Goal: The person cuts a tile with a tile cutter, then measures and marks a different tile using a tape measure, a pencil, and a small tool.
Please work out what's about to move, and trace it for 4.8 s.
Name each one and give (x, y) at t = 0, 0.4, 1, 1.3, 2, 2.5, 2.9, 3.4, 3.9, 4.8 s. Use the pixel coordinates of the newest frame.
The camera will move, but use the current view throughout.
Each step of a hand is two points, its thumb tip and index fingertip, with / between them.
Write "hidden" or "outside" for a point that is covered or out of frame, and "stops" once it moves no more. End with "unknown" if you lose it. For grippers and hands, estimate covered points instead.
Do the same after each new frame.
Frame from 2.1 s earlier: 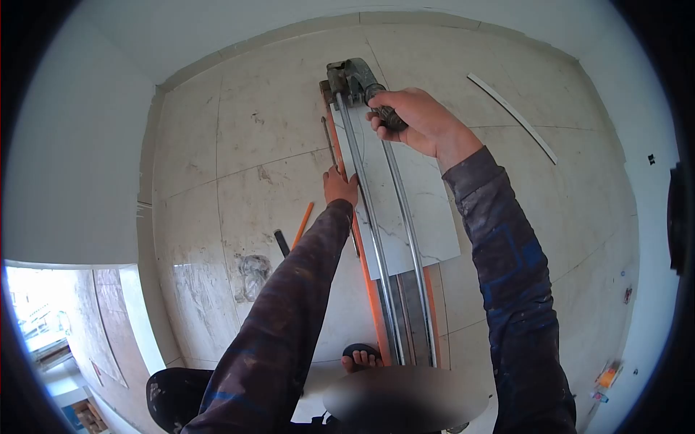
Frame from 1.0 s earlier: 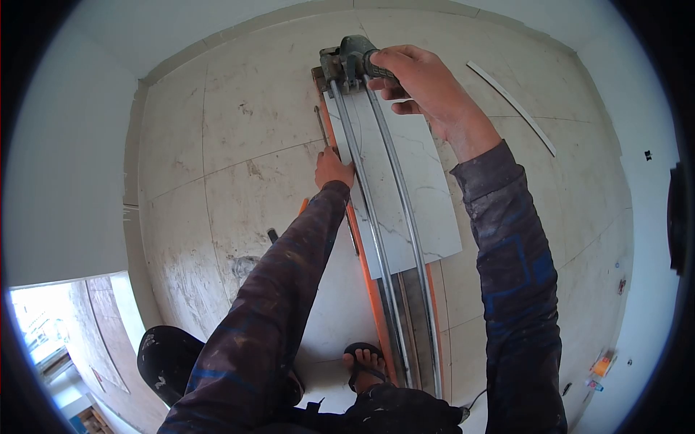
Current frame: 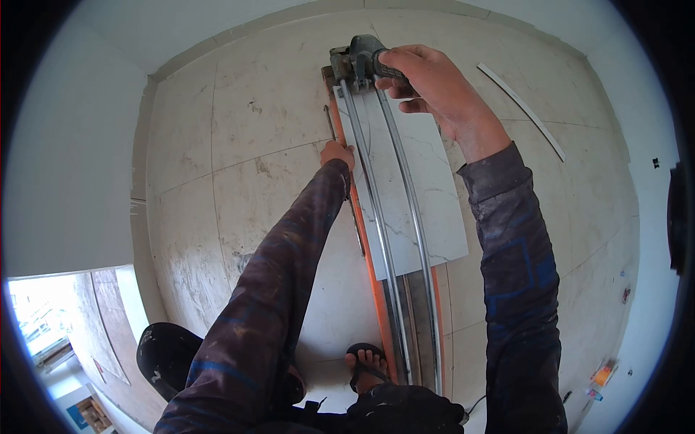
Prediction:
large white marble tile: (410, 187) (410, 187) (410, 187) (410, 187) (410, 187) (410, 187) (416, 186) (454, 203) (559, 212) (248, 285)
small curved tile offcut: (349, 122) (331, 119) (258, 168) (387, 146) (497, 167) (486, 147) (488, 157) stops
tile cutter lever handle: (382, 63) (384, 62) (389, 117) (389, 119) (388, 126) (388, 126) (393, 120) (389, 123) (384, 135) (384, 135)
left hand: (352, 147)/(342, 152) (335, 141)/(324, 143) (264, 202)/(264, 196) (373, 227)/(360, 207) (333, 252)/(335, 242) (401, 197)/(391, 186) (416, 152)/(423, 151) (408, 151)/(418, 159) (359, 175)/(358, 182) (217, 288)/(205, 271)
right hand: (384, 58)/(386, 67) (384, 61)/(387, 71) (387, 154)/(401, 143) (458, 243)/(457, 211) (484, 184)/(505, 185) (477, 163)/(497, 166) (441, 168)/(446, 185) (497, 186)/(494, 204) (599, 219)/(592, 211) (272, 280)/(286, 288)

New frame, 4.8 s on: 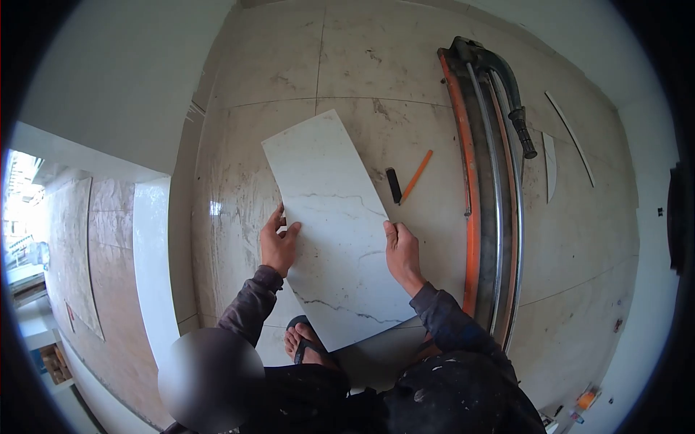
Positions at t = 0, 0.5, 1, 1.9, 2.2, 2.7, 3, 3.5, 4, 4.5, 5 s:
large white marble tile: (337, 228) (340, 232) (340, 236) (346, 238) (338, 230) stops
orange pencil: (417, 176) (417, 176) (417, 176) (417, 176) (409, 189) (518, 349) (517, 360) (510, 397) (488, 377) (427, 320) (415, 192)
yellow and black tape measure: (500, 406) (500, 406) (500, 406) (500, 406) (500, 406) (500, 406) (500, 406) (500, 406) (498, 408) (462, 284) (302, 230)
left hand: (296, 224)/(281, 202) (306, 239)/(287, 220) (302, 240)/(288, 224) (309, 242)/(288, 224) (352, 229)/(348, 202) (378, 253)/(390, 249) (380, 220)/(387, 210) (380, 188)/(376, 169) (400, 210)/(407, 191) (452, 309)/(469, 254) (315, 244)/(307, 219)
right hand: (387, 220)/(392, 236) (387, 231)/(393, 229) (387, 237)/(394, 231) (409, 215)/(409, 206) (423, 184)/(421, 180) (521, 345)/(519, 346) (514, 368)/(516, 363) (504, 390)/(513, 397) (503, 400)/(499, 402) (480, 251)/(436, 252) (412, 193)/(420, 179)

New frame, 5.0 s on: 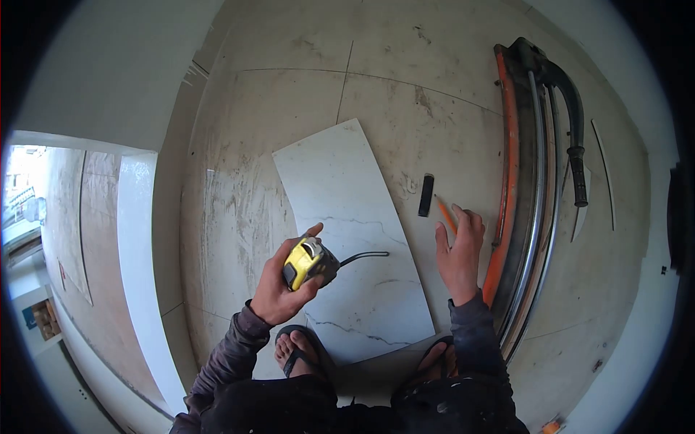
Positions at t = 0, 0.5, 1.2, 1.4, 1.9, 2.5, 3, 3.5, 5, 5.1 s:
yellow and black tape measure: (308, 264) (325, 234) (253, 174) (256, 175) (260, 172) (259, 173) (255, 172) stops
small flat black tool: (426, 195) (426, 195) (426, 195) (426, 195) (426, 195) (425, 180) (334, 131) (327, 132) stops
left hand: (322, 278)/(316, 238) (330, 256)/(328, 214) (260, 184)/(261, 158) (259, 180)/(279, 150) (257, 180)/(283, 155) (259, 178)/(284, 155) (259, 175)/(283, 156) (257, 179)/(284, 155) (258, 171)/(283, 155) (258, 172)/(283, 155)
right hand: (446, 221)/(460, 206) (366, 212)/(366, 211) (360, 130)/(365, 132) (358, 128)/(364, 130) (444, 186)/(453, 186) (423, 183)/(434, 186) (336, 135)/(341, 137) (326, 134)/(331, 135) stops

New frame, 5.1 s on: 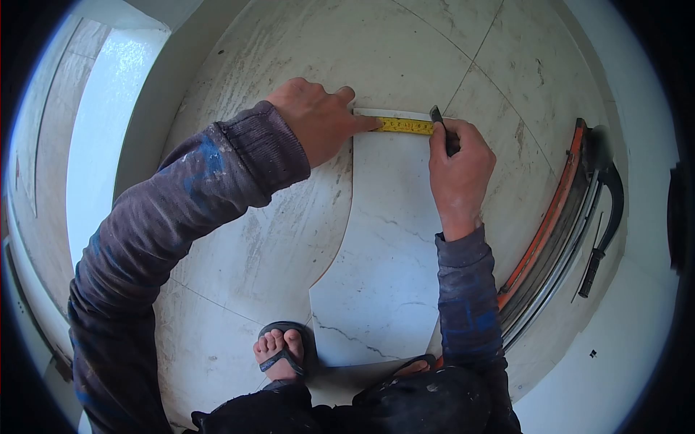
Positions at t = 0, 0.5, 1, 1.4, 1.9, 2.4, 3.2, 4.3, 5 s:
small flat black tool: (439, 119) (438, 117) (438, 118) (501, 139) (491, 139) (487, 135) (441, 114) (436, 111) (435, 109)
right hand: (439, 128)/(443, 130) (439, 127)/(442, 128) (437, 126)/(440, 128) (502, 143)/(494, 143) (495, 147)/(489, 149) (489, 143)/(485, 145) (450, 118)/(449, 122) (443, 113)/(445, 116) (440, 112)/(444, 123)

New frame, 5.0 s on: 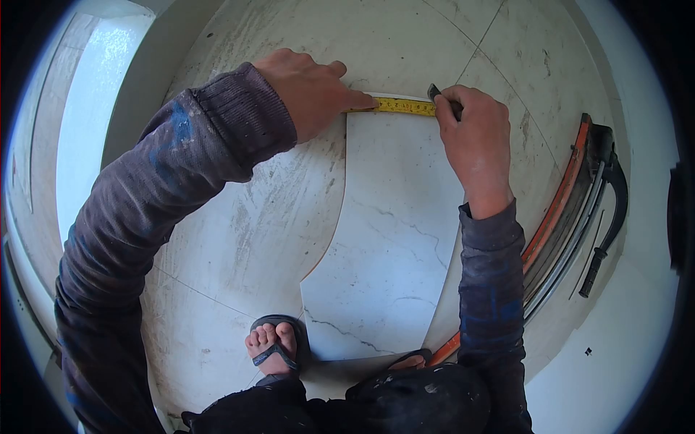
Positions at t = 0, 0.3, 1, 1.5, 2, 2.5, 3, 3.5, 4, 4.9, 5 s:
large white marble tile: (394, 230) (394, 230) (394, 230) (394, 230) (394, 230) (394, 230) (394, 230) (394, 230) (394, 230) (378, 229) (381, 225)
yellow and black tape measure: (331, 104) (331, 104) (246, 219) (246, 220) (245, 221) (245, 220) (246, 219) (249, 219) (258, 221) (273, 363) (274, 369)
small flat black tool: (437, 94) (435, 93) (439, 104) (437, 104) (437, 105) (436, 102) (435, 105) (434, 99) (521, 205) (377, 358) (375, 356)
left hand: (313, 105)/(361, 98) (314, 106)/(365, 100) (274, 221)/(324, 216) (280, 228)/(327, 221) (284, 229)/(327, 222) (280, 229)/(324, 222) (281, 228)/(326, 222) (279, 226)/(327, 221) (283, 228)/(332, 220) (292, 361)/(329, 341) (294, 368)/(324, 346)
right hand: (442, 97)/(447, 110) (440, 94)/(447, 108) (438, 117)/(440, 113) (436, 116)/(440, 116) (435, 118)/(440, 118) (435, 115)/(440, 117) (434, 115)/(438, 120) (433, 110)/(435, 110) (535, 198)/(529, 194) (375, 359)/(377, 349) (373, 357)/(375, 347)

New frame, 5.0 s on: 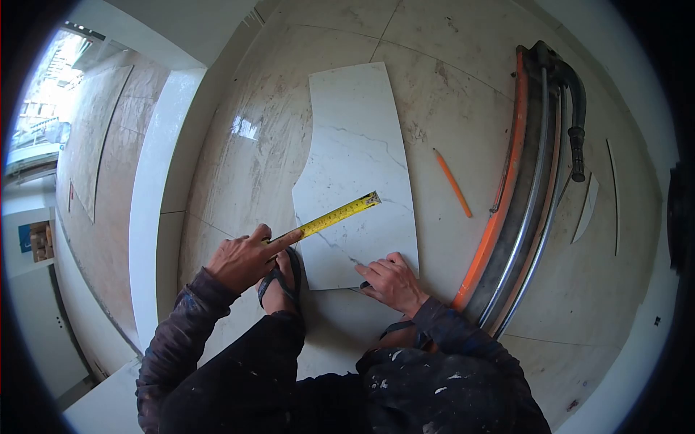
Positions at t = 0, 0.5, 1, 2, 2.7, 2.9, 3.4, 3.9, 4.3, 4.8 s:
large white marble tile: (358, 176) (355, 152) (353, 153) (354, 162) stops
yellow and black tape measure: (256, 250) (262, 250) (302, 236) (294, 247) (303, 254) (302, 254) (303, 252) (302, 252) (306, 260) (308, 262)
small flat black tool: (365, 285) (369, 247) (412, 117) (438, 238) (428, 251) stops
left hand: (275, 260)/(296, 232) (280, 258)/(299, 229) (308, 248)/(334, 214) (301, 248)/(335, 238) (310, 258)/(340, 250) (311, 258)/(338, 250) (309, 262)/(339, 253) (310, 259)/(339, 251) (309, 270)/(341, 261) (308, 270)/(339, 256)
right hand: (365, 290)/(360, 269) (361, 256)/(365, 237) (403, 120)/(408, 125) (420, 234)/(420, 236) (413, 243)/(416, 245) (410, 246)/(415, 249) (410, 250)/(419, 247) (413, 244)/(418, 242) (412, 249)/(416, 252) (412, 245)/(416, 253)

